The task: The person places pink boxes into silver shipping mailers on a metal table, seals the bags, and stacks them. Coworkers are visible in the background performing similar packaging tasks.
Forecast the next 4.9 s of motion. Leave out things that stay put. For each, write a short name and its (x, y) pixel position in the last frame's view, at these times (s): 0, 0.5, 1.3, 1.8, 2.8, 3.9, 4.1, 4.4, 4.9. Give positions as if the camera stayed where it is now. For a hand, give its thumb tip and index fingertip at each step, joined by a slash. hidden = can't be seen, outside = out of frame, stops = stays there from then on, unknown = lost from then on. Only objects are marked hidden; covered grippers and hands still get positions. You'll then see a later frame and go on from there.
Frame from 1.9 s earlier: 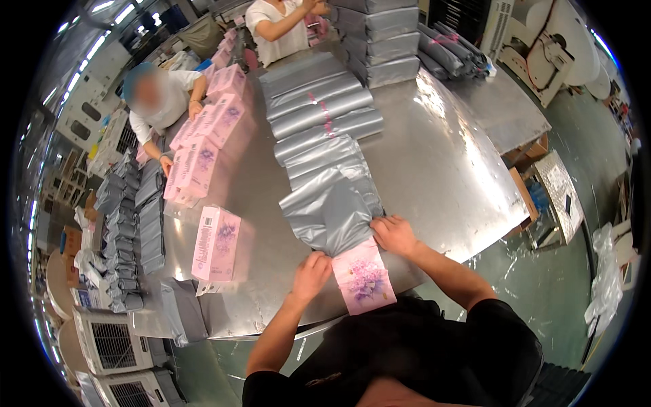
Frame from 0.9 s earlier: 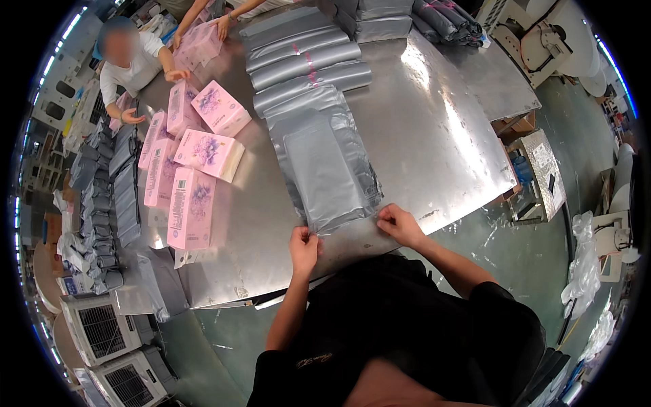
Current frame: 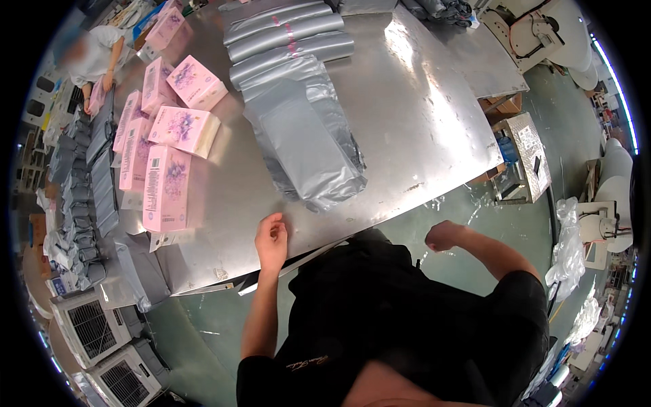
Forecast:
silver shipping mailer: (307, 151) (298, 147) (276, 180) (151, 273) (153, 264) stops
pink floral box: (167, 187) (167, 187) (167, 187) (161, 197) (331, 192) (334, 192) (334, 192) hidden hidden
silver shipping mailer: hidden hidden (300, 127) (300, 127) (300, 122) (297, 119) (311, 169) (303, 138) (298, 136)
left hand: (284, 227)/(283, 216) (299, 219)/(301, 213) (274, 235)/(252, 210) (173, 302)/(141, 297) (276, 166)/(276, 159) (284, 174)/(276, 169) (303, 234)/(301, 227) (297, 205)/(293, 204) (299, 209)/(298, 206)
right hand: (438, 248)/(435, 247) (367, 179)/(355, 180) (316, 205)/(296, 171) (160, 191)/(136, 197) (336, 201)/(339, 172) (340, 157)/(338, 151) (360, 212)/(361, 207) (357, 194)/(359, 185) (302, 205)/(301, 201)

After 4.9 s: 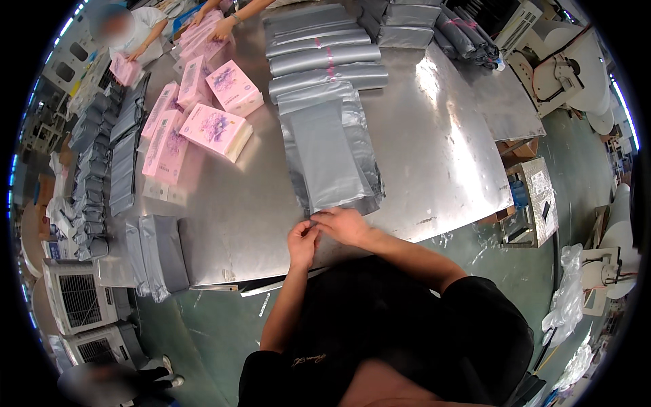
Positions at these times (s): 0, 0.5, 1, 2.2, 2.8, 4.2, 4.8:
silver shipping mailer: (328, 158) (331, 164) (329, 160) (195, 234) (175, 244) stops
pink floral box: (216, 131) (216, 131) (216, 131) (212, 126) (312, 205) (341, 219) hidden
silver shipping mailer: hidden hidden hidden (345, 148) (345, 148) (335, 139) (338, 203)
left hand: (316, 226)/(316, 223) (305, 230)/(315, 220) (291, 203)/(293, 203) (216, 262)/(190, 241) (307, 221)/(282, 191) (300, 182)/(300, 178) (313, 258)/(313, 251)
right hand: (322, 223)/(321, 219) (426, 222)/(408, 207) (370, 177)/(370, 182) (230, 151)/(227, 116) (347, 204)/(327, 189) (363, 176)/(365, 172) (375, 241)/(372, 233)

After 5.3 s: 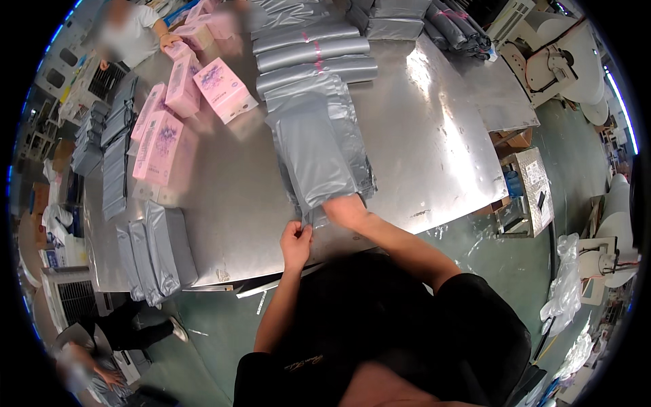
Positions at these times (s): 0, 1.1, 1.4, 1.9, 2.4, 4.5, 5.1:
silver shipping mailer: (317, 158) (319, 162) (314, 157) (214, 231) (184, 249) stops
pink floral box: (225, 91) (225, 91) (225, 91) (225, 91) (218, 91) (335, 217) hidden
silver shipping mailer: hidden hidden hidden (322, 160) (322, 160) (319, 144) (317, 157)
left hand: (308, 227)/(306, 230) (297, 222)/(298, 218) (290, 198)/(290, 198) (210, 280)/(193, 254) (204, 277)/(179, 258) (301, 200)/(291, 192) (307, 223)/(303, 219)
right hand: (331, 217)/(330, 213) (366, 202)/(360, 198) (351, 174)/(350, 177) (263, 262)/(246, 239) (246, 123)/(244, 115) (353, 185)/(354, 179) (331, 223)/(332, 217)

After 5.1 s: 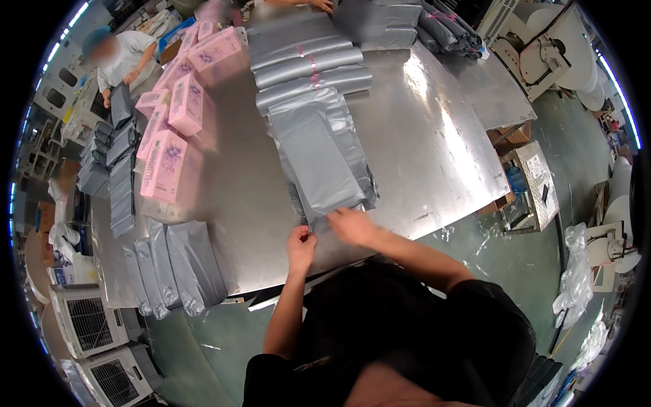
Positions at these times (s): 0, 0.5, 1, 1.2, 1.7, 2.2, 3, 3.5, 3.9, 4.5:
silver shipping mailer: (318, 168) (318, 174) (317, 176) (317, 176) (316, 170) (240, 237) (211, 263) stops
pink floral box: (164, 165) (164, 165) (164, 165) (164, 165) (164, 165) (164, 165) (158, 188) (341, 231) stops
silver shipping mailer: hidden hidden hidden hidden hidden (324, 174) (324, 174) (322, 153) (318, 146) (306, 157)
left hand: (312, 233)/(309, 228) (304, 245)/(306, 236) (296, 244)/(299, 237) (297, 240)/(299, 229) (289, 218)/(289, 218) (260, 279)/(263, 267) (258, 275)/(257, 265) (299, 197)/(299, 191) (291, 191)/(292, 188) (303, 207)/(298, 201)
right hand: (336, 231)/(337, 225) (354, 256)/(354, 254) (372, 267)/(370, 264) (454, 263)/(445, 257) (360, 188)/(362, 190) (255, 264)/(254, 225) (176, 176)/(159, 160) (350, 210)/(353, 198) (354, 175)/(353, 167) (354, 187)/(354, 180)

